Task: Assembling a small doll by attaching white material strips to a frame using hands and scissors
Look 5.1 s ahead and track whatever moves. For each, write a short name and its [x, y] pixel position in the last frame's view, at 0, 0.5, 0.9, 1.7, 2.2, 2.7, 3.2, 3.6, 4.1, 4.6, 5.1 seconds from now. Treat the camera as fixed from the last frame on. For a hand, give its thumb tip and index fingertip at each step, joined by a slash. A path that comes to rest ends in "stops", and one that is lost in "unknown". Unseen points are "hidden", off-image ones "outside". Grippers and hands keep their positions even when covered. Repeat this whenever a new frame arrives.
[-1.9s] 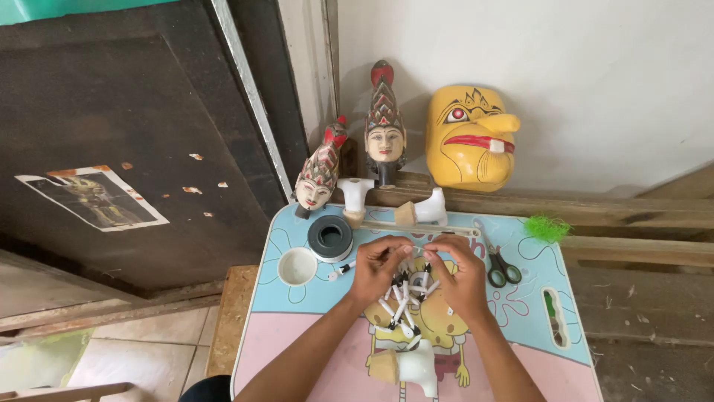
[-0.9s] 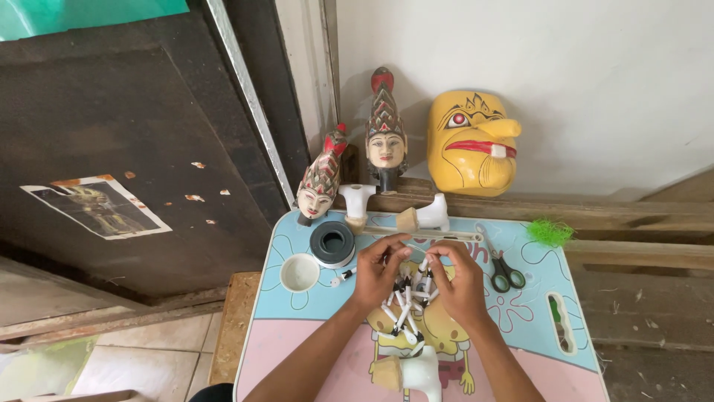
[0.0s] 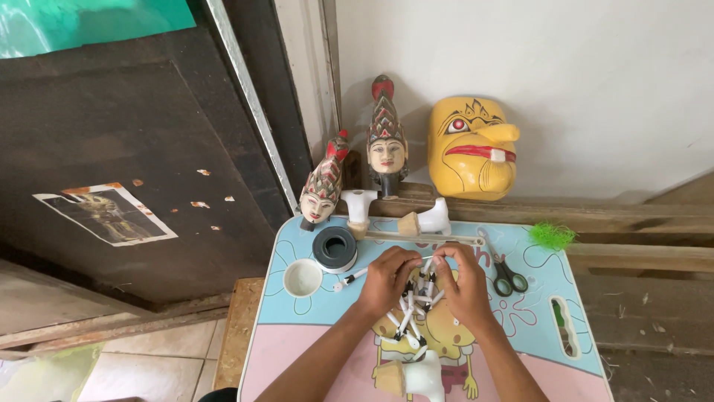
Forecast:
right hand: [438, 258]/[435, 256] [439, 254]/[438, 253] [439, 255]/[436, 254] [431, 260]/[429, 258] [427, 268]/[425, 258] [432, 262]/[429, 258] [433, 262]/[430, 260] [437, 260]/[433, 257] [438, 259]/[434, 256] [434, 261]/[429, 255] [440, 254]/[435, 252]

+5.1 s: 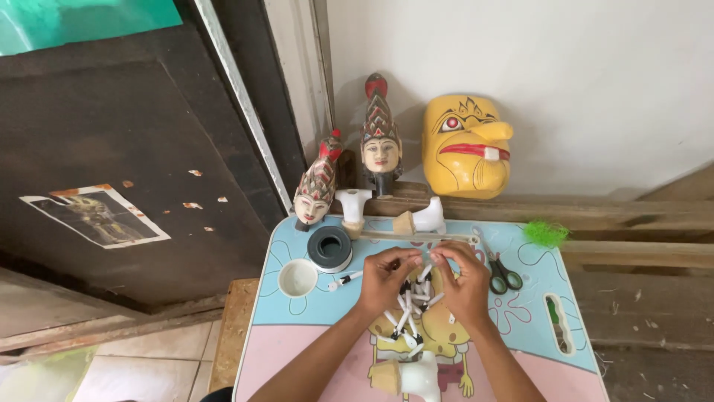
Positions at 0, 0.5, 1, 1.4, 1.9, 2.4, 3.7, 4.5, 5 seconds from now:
right hand: [437, 254]/[432, 252] [430, 258]/[427, 257] [428, 258]/[431, 251] [429, 258]/[427, 253] [430, 261]/[425, 259] [434, 263]/[426, 261] [432, 265]/[426, 253] [431, 265]/[426, 261] [423, 270]/[420, 265]

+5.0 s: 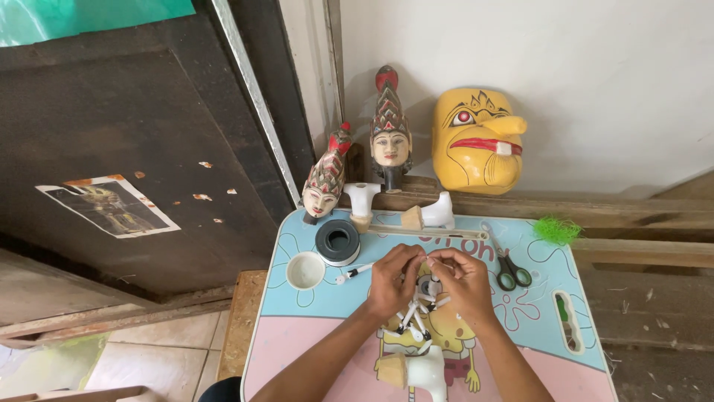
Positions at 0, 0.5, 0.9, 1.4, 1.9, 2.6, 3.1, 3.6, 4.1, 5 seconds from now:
white jointed puppet arm with black bands: [428, 276] [435, 275] [434, 274] [442, 273] [453, 276] [458, 266] [477, 260] [470, 260] [470, 257] [471, 252]
left hand: [425, 255]/[428, 257] [426, 256]/[431, 258] [425, 257]/[429, 256] [428, 258]/[435, 256] [435, 266]/[432, 272] [425, 254]/[427, 255] [419, 252]/[420, 250] [418, 251]/[419, 251] [432, 259]/[431, 260] [443, 275]/[441, 266]
right hand: [429, 264]/[426, 260] [438, 260]/[434, 257] [438, 259]/[433, 257] [461, 244]/[455, 244] [465, 242]/[461, 242] [475, 241]/[469, 239] [446, 252]/[449, 242] [448, 253]/[445, 255] [435, 262]/[430, 248] [486, 227]/[476, 232]

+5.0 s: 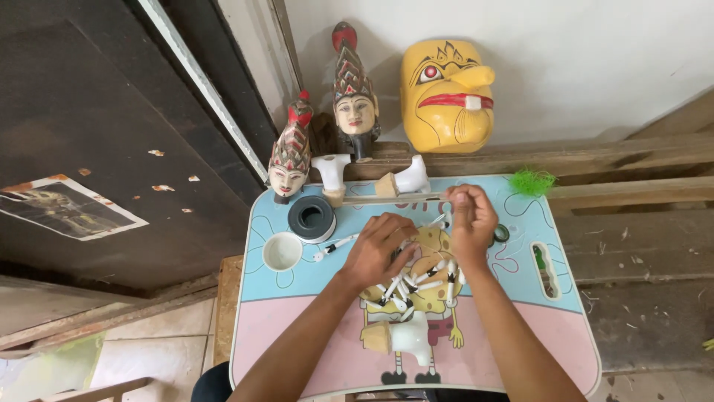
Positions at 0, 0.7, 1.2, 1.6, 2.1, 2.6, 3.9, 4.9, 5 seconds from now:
white jointed puppet arm with black bands: [446, 218] [443, 221] [445, 229] [428, 251] [414, 242] [407, 235] [397, 220] stops
left hand: [418, 245]/[417, 236] [423, 255]/[424, 252] [418, 257]/[426, 253] [416, 238]/[419, 237] [404, 223]/[401, 211] [412, 234]/[406, 212] [401, 223]/[400, 206] [402, 224]/[403, 210] [404, 225]/[405, 211]
right hand: [460, 191]/[451, 196] [476, 196]/[469, 195] [462, 197]/[453, 201] [443, 209]/[436, 209] [414, 220]/[409, 218] [407, 222]/[404, 220] [414, 219]/[409, 223] stops

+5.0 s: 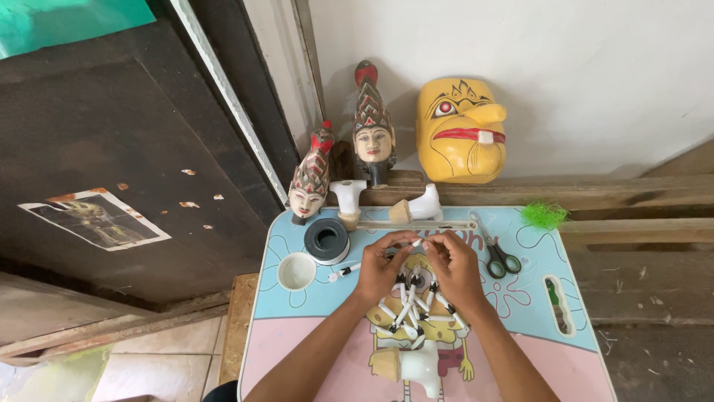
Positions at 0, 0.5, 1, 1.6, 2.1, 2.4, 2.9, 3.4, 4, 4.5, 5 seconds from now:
white jointed puppet arm with black bands: [412, 245] [413, 244] [417, 245] [413, 257] [421, 254] stops
left hand: [416, 247]/[418, 234] [417, 248]/[418, 234] [418, 251]/[419, 235] [415, 248]/[424, 244] [392, 237]/[400, 240] [383, 234]/[389, 237] [421, 252]/[424, 245] [417, 257]/[420, 250] stops
right hand: [427, 243]/[424, 245] [427, 239]/[424, 238] [422, 247]/[425, 234] [415, 254]/[418, 246] [426, 244]/[427, 238] [429, 248]/[431, 244] [437, 256]/[430, 243] [440, 250]/[431, 243] [439, 237]/[448, 231] [423, 254]/[419, 236] [423, 258]/[422, 236]

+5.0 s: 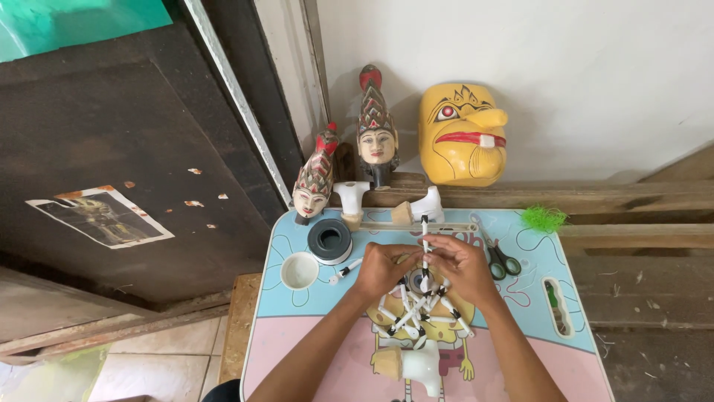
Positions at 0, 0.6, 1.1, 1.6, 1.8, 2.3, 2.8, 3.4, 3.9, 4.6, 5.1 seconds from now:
white jointed puppet arm with black bands: [425, 252] [421, 250] [423, 240] [424, 242] [419, 239] [428, 239] [416, 245] [417, 246] [416, 245] [422, 244] [423, 249]
left hand: [417, 255]/[422, 248] [419, 253]/[420, 246] [416, 255]/[421, 250] [424, 256]/[427, 251] [426, 257]/[427, 254] [419, 251]/[411, 227] [418, 244]/[420, 245] [418, 248]/[420, 241] [416, 247]/[415, 234] [423, 258]/[425, 248] [421, 258]/[421, 254]
right hand: [425, 259]/[424, 237] [428, 258]/[422, 245] [425, 261]/[420, 244] [427, 259]/[424, 252] [425, 259]/[423, 253] [437, 247]/[436, 244] [423, 257]/[422, 252] [424, 256]/[420, 251] [426, 256]/[423, 252] stops

